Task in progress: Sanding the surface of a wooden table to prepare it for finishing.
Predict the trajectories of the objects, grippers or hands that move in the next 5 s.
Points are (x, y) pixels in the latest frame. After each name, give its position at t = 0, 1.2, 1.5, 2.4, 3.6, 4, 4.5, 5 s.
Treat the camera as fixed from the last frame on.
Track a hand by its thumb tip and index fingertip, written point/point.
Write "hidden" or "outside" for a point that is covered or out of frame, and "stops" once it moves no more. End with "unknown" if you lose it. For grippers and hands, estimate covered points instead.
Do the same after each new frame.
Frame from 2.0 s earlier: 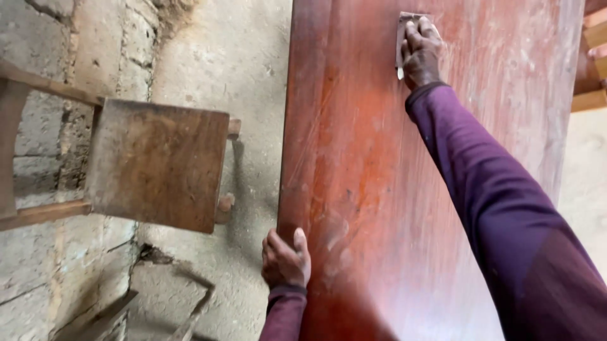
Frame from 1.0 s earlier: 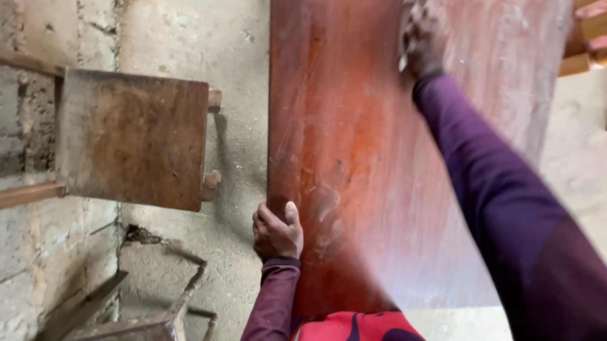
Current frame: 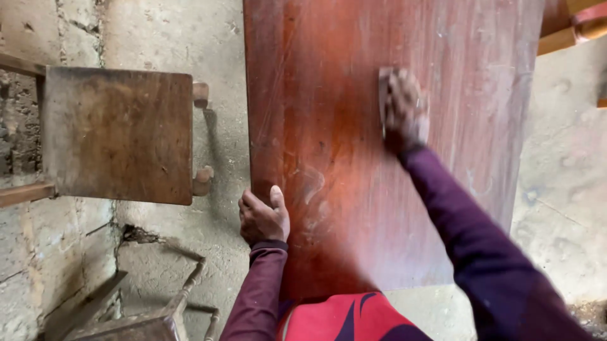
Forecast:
sandpaper-wrapped sanding block: (396, 99) (409, 32) (415, 105) (450, 25) (463, 80) (451, 279) (485, 123) (461, 251)
right hand: (390, 104)/(394, 81) (402, 29)/(406, 9) (411, 109)/(420, 82) (449, 21)/(447, 3) (462, 80)/(466, 61) (445, 278)/(454, 263) (481, 114)/(477, 104) (454, 245)/(461, 232)

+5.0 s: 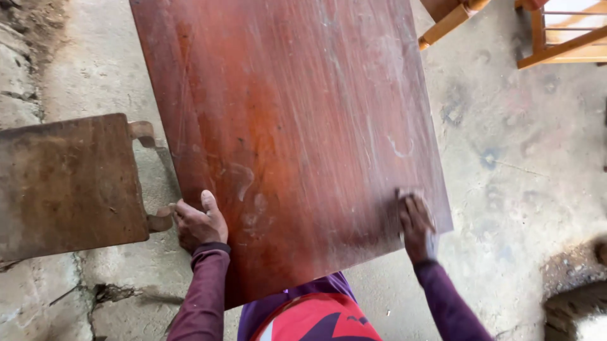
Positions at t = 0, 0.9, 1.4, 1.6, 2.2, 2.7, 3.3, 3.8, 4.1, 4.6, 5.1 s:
sandpaper-wrapped sanding block: (411, 212) (402, 76) (417, 167) (402, 87) (417, 168) (390, 98) (402, 155) (407, 132) (395, 82) (431, 216) (427, 176)
left hand: (206, 193)/(184, 201) (207, 193)/(183, 199) (206, 192)/(185, 204) (205, 194)/(182, 202) (204, 193)/(181, 204) (203, 193)/(180, 204) (203, 194)/(183, 207) (204, 194)/(181, 206) (202, 191)/(181, 198) (243, 214)/(218, 216) (415, 213)/(412, 200)
right hand: (403, 209)/(406, 195) (394, 76)/(396, 59) (409, 168)/(411, 153) (394, 84)/(394, 69) (411, 169)/(410, 149) (385, 96)/(382, 81) (394, 158)/(392, 138) (396, 134)/(398, 111) (386, 87)/(388, 63) (418, 220)/(425, 198) (441, 170)/(443, 156)

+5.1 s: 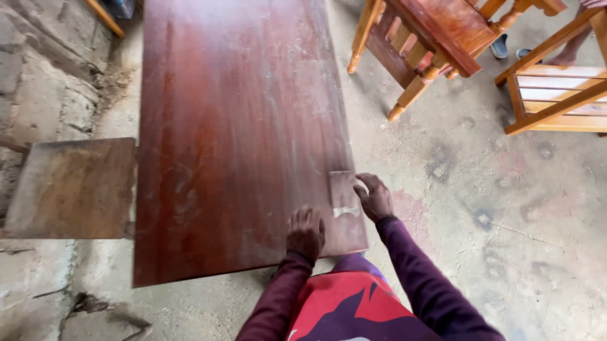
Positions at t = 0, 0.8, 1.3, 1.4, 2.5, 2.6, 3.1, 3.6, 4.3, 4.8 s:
sandpaper-wrapped sanding block: (343, 193) (356, 236) (339, 175) (345, 215) (348, 193) (342, 166) (356, 233) (351, 169) (349, 167) (344, 147)
left hand: (322, 220)/(318, 207) (366, 230)/(356, 214) (349, 170)/(343, 157) (356, 207)/(348, 193) (358, 188)/(351, 174) (353, 159)/(347, 146) (367, 226)/(359, 212) (362, 159)/(357, 152) (357, 162)/(353, 153) (355, 142)/(351, 135)
right hand: (355, 188)/(357, 177) (399, 227)/(399, 222) (369, 194)/(366, 191) (365, 194)/(360, 192) (376, 214)/(373, 216) (389, 216)/(385, 218) (386, 229)/(383, 231) (415, 241)/(414, 237) (431, 241)/(423, 235) (401, 243)/(397, 240)

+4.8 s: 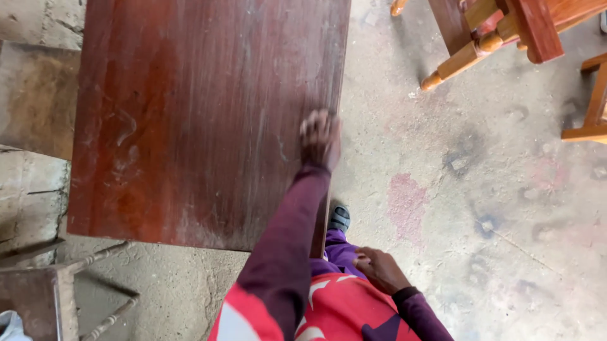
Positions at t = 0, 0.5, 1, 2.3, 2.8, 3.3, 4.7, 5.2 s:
sandpaper-wrapped sanding block: (322, 135) (264, 238) (252, 112) (154, 192) (156, 235) (161, 225) (179, 230) (182, 212)
left hand: (337, 132)/(336, 121) (278, 227)/(273, 213) (266, 106)/(260, 93) (172, 184)/(164, 171) (173, 210)/(168, 207) (179, 204)/(173, 202) (212, 224)/(182, 201) (188, 203)/(186, 186)
right hand: (356, 261)/(357, 253) (344, 223)/(348, 217) (325, 164)/(333, 179) (327, 162)/(338, 177) stops

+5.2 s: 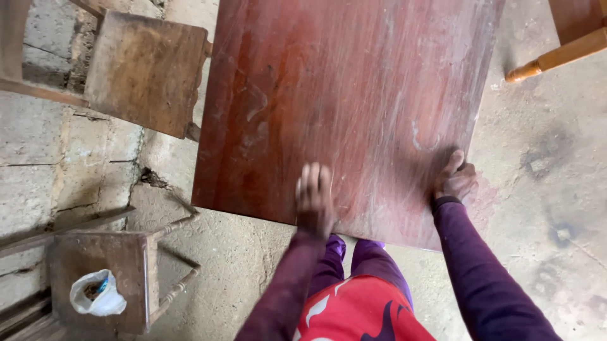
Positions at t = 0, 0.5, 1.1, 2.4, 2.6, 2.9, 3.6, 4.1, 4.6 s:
sandpaper-wrapped sanding block: (317, 190) (331, 99) (332, 101) (348, 131) (347, 176) (346, 159) (354, 142) (352, 159) (323, 159)
left hand: (322, 182)/(323, 164) (337, 98)/(336, 85) (336, 102)/(339, 85) (351, 131)/(358, 114) (353, 168)/(356, 151) (355, 155)/(355, 138) (364, 142)/(364, 127) (360, 165)/(362, 146) (342, 165)/(332, 143)

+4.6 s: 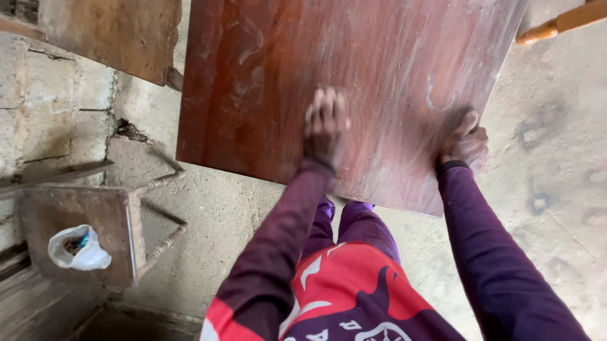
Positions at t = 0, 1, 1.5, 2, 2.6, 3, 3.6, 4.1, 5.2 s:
sandpaper-wrapped sanding block: (329, 117) (293, 175) (315, 111) (328, 25) (304, 138) outside (323, 182) outside (380, 23)
left hand: (349, 124)/(341, 98) (309, 167)/(301, 150) (329, 110)/(326, 90) (339, 32)/(340, 11) (317, 137)/(314, 120) outside (336, 181)/(332, 163) outside (392, 23)/outside

